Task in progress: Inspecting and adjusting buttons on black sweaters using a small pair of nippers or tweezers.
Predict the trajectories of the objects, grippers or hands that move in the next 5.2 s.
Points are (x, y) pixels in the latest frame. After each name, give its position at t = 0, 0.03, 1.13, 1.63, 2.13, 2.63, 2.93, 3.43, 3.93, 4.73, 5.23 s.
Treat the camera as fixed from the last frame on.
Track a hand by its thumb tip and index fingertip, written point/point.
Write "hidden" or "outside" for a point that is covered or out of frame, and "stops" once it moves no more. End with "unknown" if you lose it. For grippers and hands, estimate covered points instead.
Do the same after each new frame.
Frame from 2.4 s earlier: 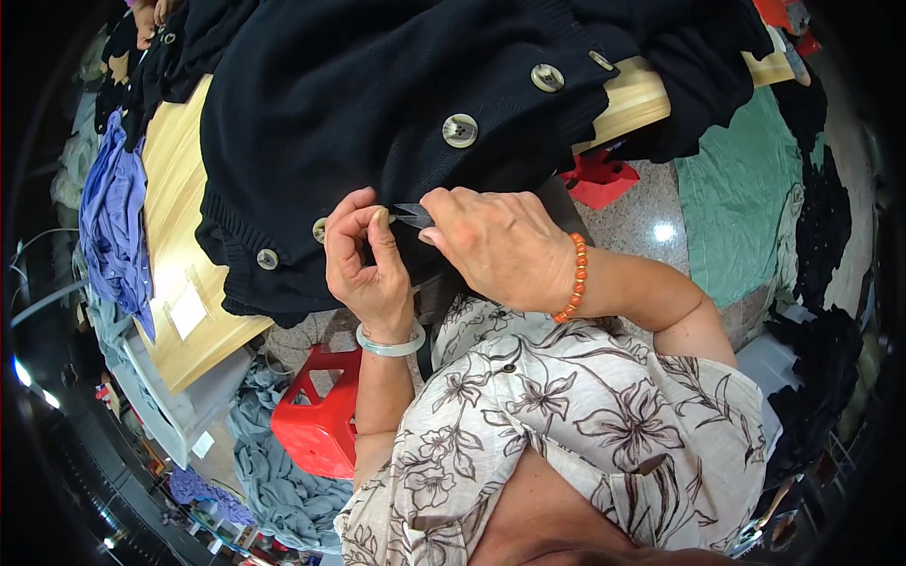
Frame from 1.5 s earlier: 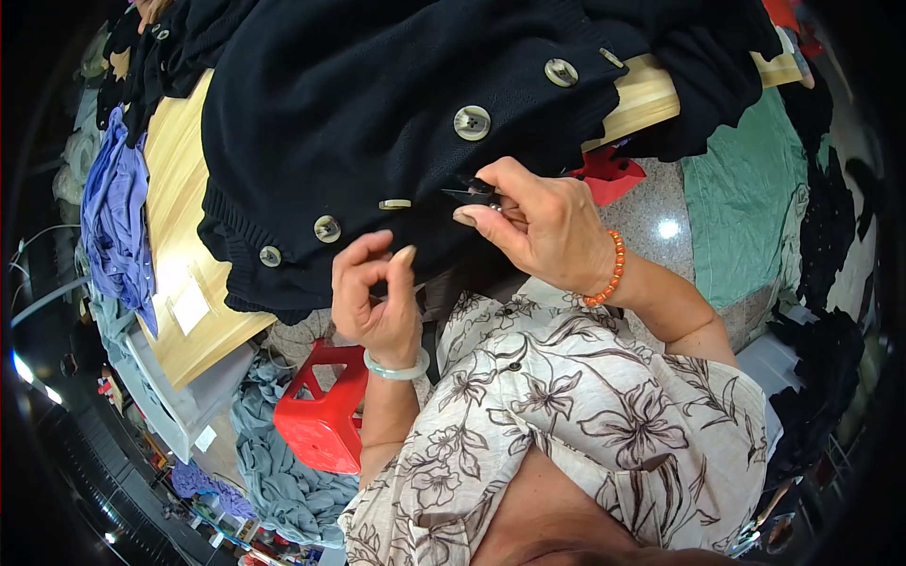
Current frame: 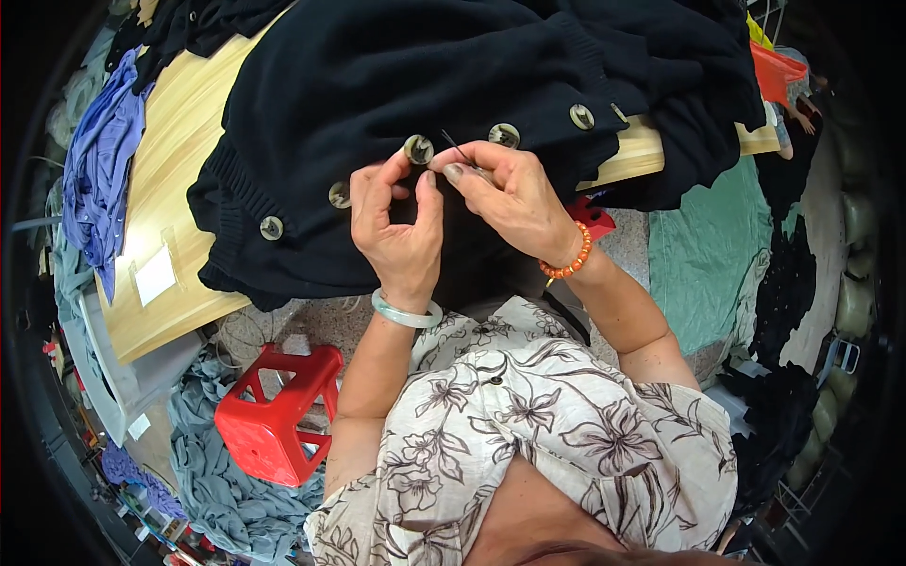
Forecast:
black buttoned cardigan: (418, 99) (417, 99) (421, 89) (426, 89) (437, 106) (427, 116) (422, 117) (417, 120) (432, 92) (459, 70) (442, 73)
small black thread nippers: (469, 160) (471, 161) (518, 194) (516, 201) (489, 232) (447, 233) (439, 231) (435, 228) (564, 172) (560, 164) (531, 193)
left hand: (428, 176)/(412, 150) (428, 175)/(413, 148) (415, 151)/(408, 146) (408, 153)/(405, 147) (400, 213)/(397, 214) (402, 220)/(398, 221) (396, 218)/(394, 220) (399, 222)/(396, 223) (448, 307)/(428, 321) (494, 170)/(498, 147) (454, 171)/(454, 165)
right hand: (450, 169)/(439, 172) (453, 169)/(441, 172) (498, 198)/(485, 195) (497, 202)/(482, 200) (480, 256)/(474, 217) (437, 251)/(442, 246) (426, 246)/(427, 242) (424, 240)/(435, 227) (521, 171)/(536, 157) (528, 159)/(533, 164) (520, 214)/(528, 183)

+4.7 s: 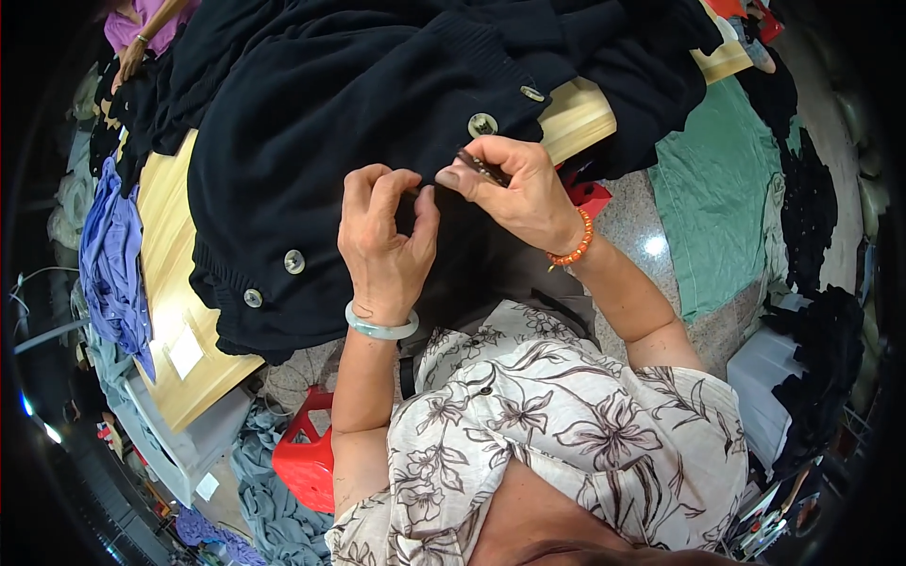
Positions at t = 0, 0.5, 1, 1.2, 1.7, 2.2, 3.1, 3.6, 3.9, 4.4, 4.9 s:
black buttoned cardigan: (347, 120) (341, 125) (342, 125) (345, 124) (349, 127) (343, 124) (346, 130) (339, 137) (341, 134) (344, 134) (354, 122)
small black thread nippers: (481, 168) (459, 208) (417, 212) (414, 209) (441, 207) (423, 204) (453, 186) (452, 229) (426, 225) (414, 220) (545, 153)
left hand: (423, 195)/(414, 175) (386, 209)/(383, 204) (385, 213)/(379, 210) (386, 214)/(380, 212) (387, 236)/(381, 230) (406, 227)/(373, 194) (407, 218)/(404, 202) (389, 225)/(385, 215) (391, 224)/(386, 216) (397, 227)/(392, 222) (461, 276)/(444, 282)
right hand: (444, 176)/(456, 178) (452, 233)/(454, 199) (434, 232)/(448, 210) (428, 226)/(445, 209) (450, 225)/(462, 206) (432, 202)/(411, 174) (436, 196)/(436, 190) (451, 251)/(454, 222) (428, 242)/(449, 226) (416, 237)/(436, 223) (504, 152)/(513, 117)

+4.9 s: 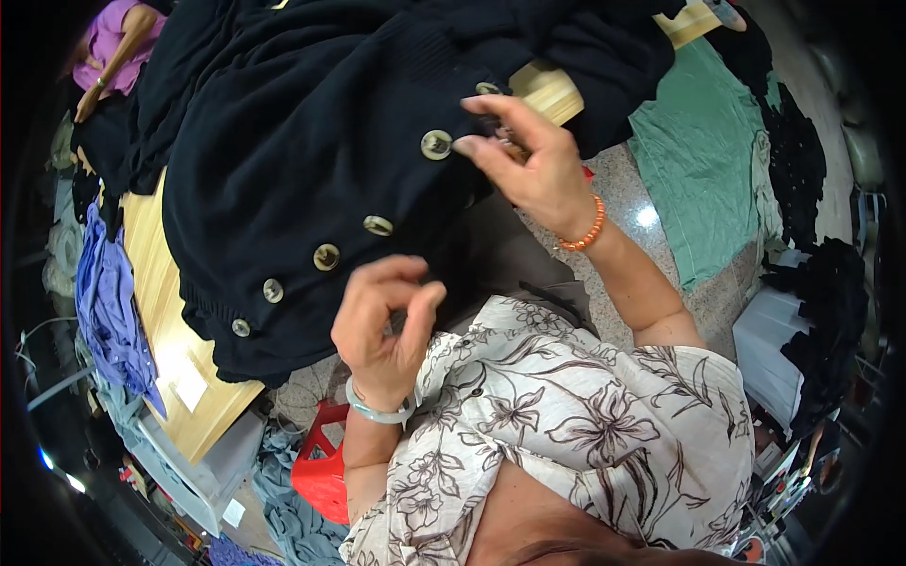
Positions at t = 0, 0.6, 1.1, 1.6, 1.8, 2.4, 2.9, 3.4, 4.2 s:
black buttoned cardigan: (311, 141) (328, 114) (333, 105) (334, 114) (333, 115) (328, 119) (332, 113) (325, 119) (316, 127)
small black thread nippers: (510, 143) (466, 152) (470, 147) (478, 155) (479, 155) (506, 177) (504, 144) (515, 161) (493, 210)
left hand: (436, 283)/(418, 291) (436, 188)/(438, 149) (434, 182)/(430, 154) (432, 186)/(427, 174) (429, 186)/(426, 174) (405, 189)/(406, 186) (398, 192)/(399, 170) (417, 178)/(433, 160) (411, 192)/(436, 134)
right hand: (467, 148)/(472, 110) (438, 171)/(445, 169) (447, 153)/(448, 175) (451, 164)/(452, 186) (453, 164)/(450, 180) (488, 189)/(469, 177) (478, 151)/(467, 149) (494, 166)/(486, 172) (479, 224)/(469, 217)

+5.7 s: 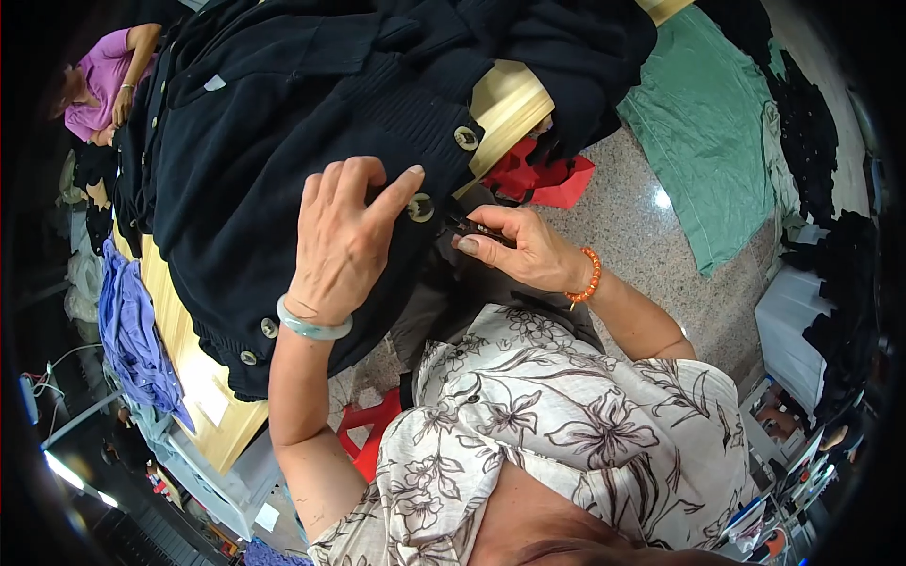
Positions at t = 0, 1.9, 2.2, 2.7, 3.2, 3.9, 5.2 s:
black buttoned cardigan: (286, 167) (286, 167) (286, 167) (290, 179) (291, 179) (293, 182) (305, 165)
small black thread nippers: (477, 229) hidden (468, 238) (455, 248) (425, 243) (435, 240) (493, 123)
left hand: (383, 207)/(411, 170) (394, 192)/(386, 198) (374, 216)/(369, 220) (374, 245)/(370, 243) (393, 256)/(385, 256) (398, 254)/(390, 251) (438, 222)/(425, 194)

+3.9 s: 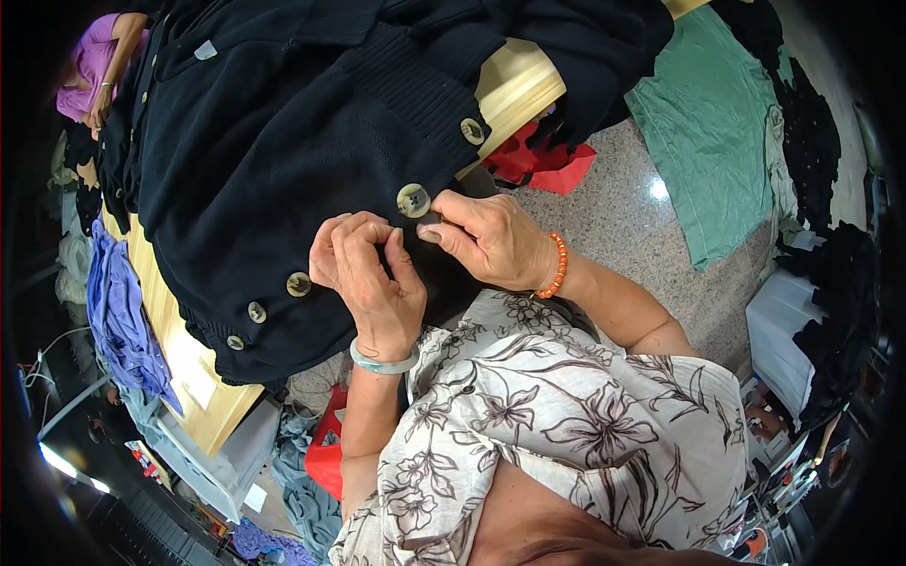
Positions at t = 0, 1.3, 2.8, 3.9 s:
black buttoned cardigan: (287, 156) (307, 133) stops
small black thread nippers: (436, 221) (502, 103) (516, 135) (477, 184)
left hand: (396, 234)/(388, 230) (439, 201)/(428, 172) (439, 170)/(439, 165) (441, 169)/(437, 164)
right hand: (425, 235)/(444, 223) (484, 111)/(473, 115) (492, 141)/(475, 131) (477, 201)/(495, 186)

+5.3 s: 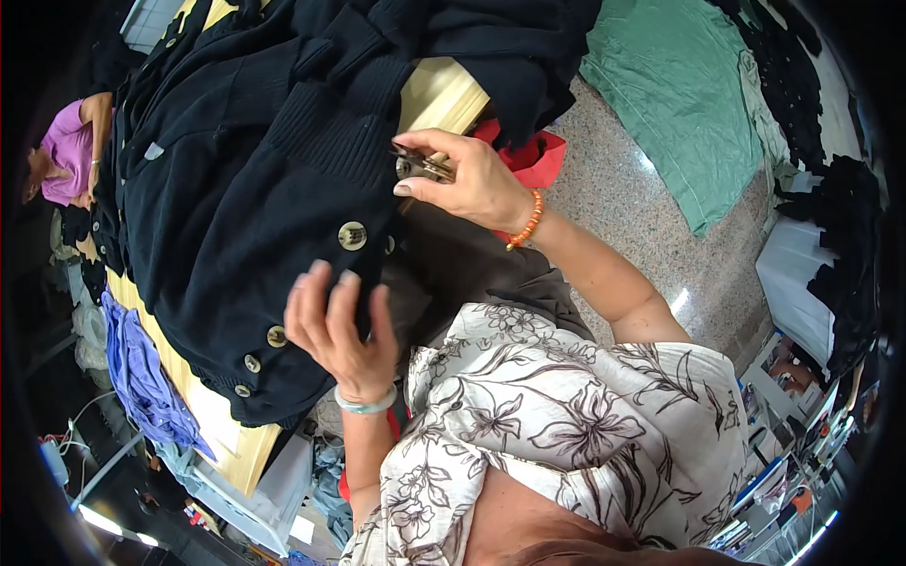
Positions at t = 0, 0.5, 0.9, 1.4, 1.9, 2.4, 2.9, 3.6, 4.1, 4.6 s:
black buttoned cardigan: (255, 212) (259, 210) (251, 211) (240, 240) (229, 261) (245, 240) (231, 282) (228, 285) (223, 316) (272, 196)
small black thread nippers: (422, 166) (445, 124) (461, 118) (456, 106) (504, 84) (432, 152) (478, 128) (500, 136) (506, 132) (479, 128)
left hand: (370, 288)/(347, 275) (325, 273)/(275, 251) (332, 266)/(280, 238) (336, 234)/(276, 219) (295, 343)/(251, 352) (248, 361)/(219, 349) (239, 397)/(212, 386) (246, 403)/(218, 391) (251, 402)/(224, 393) (260, 393)/(240, 371)
right hand: (406, 181)/(403, 150) (428, 147)/(423, 156) (440, 144)/(438, 148) (442, 127)/(438, 129) (483, 98)/(472, 102) (425, 164)/(395, 119) (466, 127)/(421, 102) (478, 128)/(434, 102) (485, 129)/(449, 103) (476, 120)/(459, 110)

